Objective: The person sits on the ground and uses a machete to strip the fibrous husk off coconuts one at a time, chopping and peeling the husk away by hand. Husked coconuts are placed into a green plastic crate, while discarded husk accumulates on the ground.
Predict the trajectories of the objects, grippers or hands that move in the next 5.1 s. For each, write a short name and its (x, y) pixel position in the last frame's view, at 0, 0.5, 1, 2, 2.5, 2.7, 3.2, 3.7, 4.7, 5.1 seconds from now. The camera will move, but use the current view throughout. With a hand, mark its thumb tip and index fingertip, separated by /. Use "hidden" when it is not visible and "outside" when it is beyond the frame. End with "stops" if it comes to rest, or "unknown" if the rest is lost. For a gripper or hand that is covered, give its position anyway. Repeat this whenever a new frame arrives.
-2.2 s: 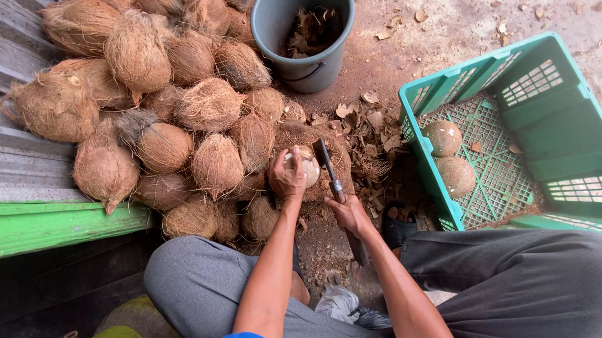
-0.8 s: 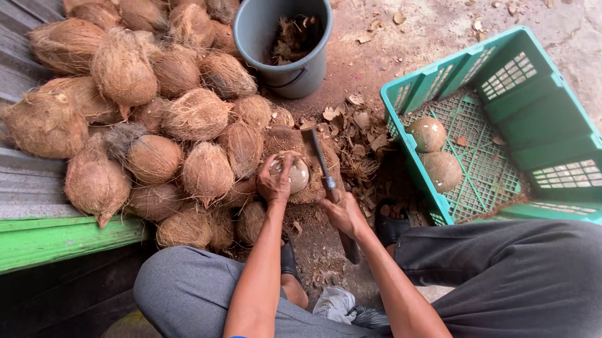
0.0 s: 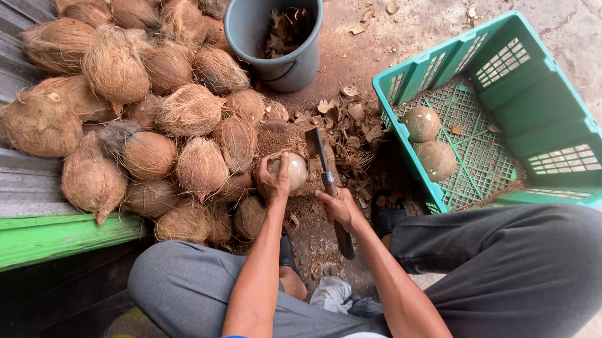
machete: (328, 182) (327, 188) (329, 181) (325, 185) (330, 175) (327, 176) (330, 169) (324, 175) (343, 173) (317, 189)
left hand: (285, 156)/(274, 159) (288, 155)/(275, 156) (287, 154)/(272, 153) (273, 144)/(271, 159) (280, 145)/(279, 162) (280, 144)/(276, 157) (280, 146)/(278, 159) (280, 146)/(279, 160) (285, 177)/(269, 156) (275, 153)/(280, 156)
right hand: (316, 190)/(327, 200) (317, 199)/(325, 208) (316, 191)/(323, 200) (313, 195)/(326, 204) (320, 185)/(319, 189) (317, 187)/(319, 196) (318, 182)/(327, 195) (313, 187)/(319, 199) (328, 179)/(335, 193) (312, 200)/(315, 203)

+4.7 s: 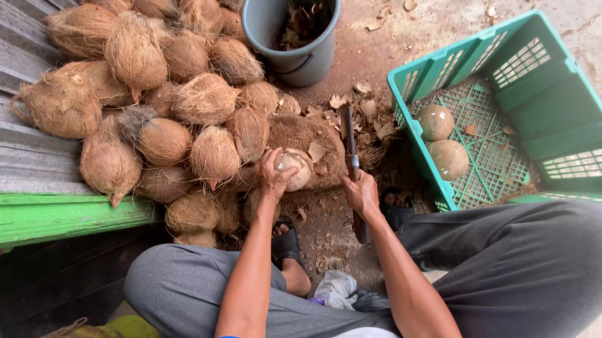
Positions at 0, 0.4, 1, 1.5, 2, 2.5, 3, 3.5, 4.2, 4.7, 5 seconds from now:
machete: (355, 165) (328, 180) (340, 175) (333, 173) (333, 175) (337, 184) (342, 168) (330, 178) (340, 172) (352, 208) (347, 175)
pale, partly shelled coconut: (291, 170) (298, 164) (301, 164) (301, 160) (301, 158) (295, 163) (297, 162) (299, 160) (296, 171) (352, 143) (437, 138)
left hand: (296, 167)/(281, 147) (287, 143)/(292, 147) (291, 140)/(295, 148) (296, 137)/(297, 143) (296, 127)/(295, 131) (292, 140)/(299, 132) (292, 145)/(287, 151) (296, 139)/(289, 147) (306, 170)/(288, 150) (384, 148)/(351, 117) (469, 158)/(471, 106)
right hand: (339, 171)/(346, 185) (323, 191)/(325, 194) (330, 182)/(336, 195) (321, 179)/(330, 193) (321, 183)/(333, 197) (330, 193)/(346, 199) (331, 178)/(340, 190) (323, 189)/(326, 191) (326, 181)/(338, 190) (331, 186)/(340, 195) (333, 181)/(346, 191)

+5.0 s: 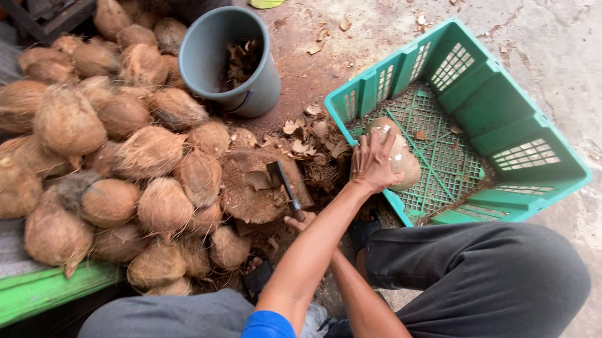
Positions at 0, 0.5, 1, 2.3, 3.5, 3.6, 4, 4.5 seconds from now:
machete: (295, 207) (292, 208) (277, 212) (268, 219) (281, 217) (280, 209) (280, 213) (279, 214)
pale, partly shelled coconut: (386, 150) (368, 124) stops
brown fibrous coconut: (229, 248) (229, 248) (230, 245) (238, 246) (250, 182) (250, 181) (256, 178) (255, 181)
left hand: (400, 176)/(391, 127) (338, 202)/(331, 183) (222, 256)/(204, 261) (230, 251)/(199, 267) (218, 181)/(220, 185) (212, 178)/(220, 186) (225, 173)/(226, 178) (238, 172)/(230, 175)
right hand: (282, 215)/(297, 223) (280, 210)/(287, 212) (265, 223)/(270, 232) (264, 236)/(270, 229) (273, 232)/(282, 231) (275, 225)/(278, 224) (269, 218)/(276, 226) (270, 226)/(275, 235)

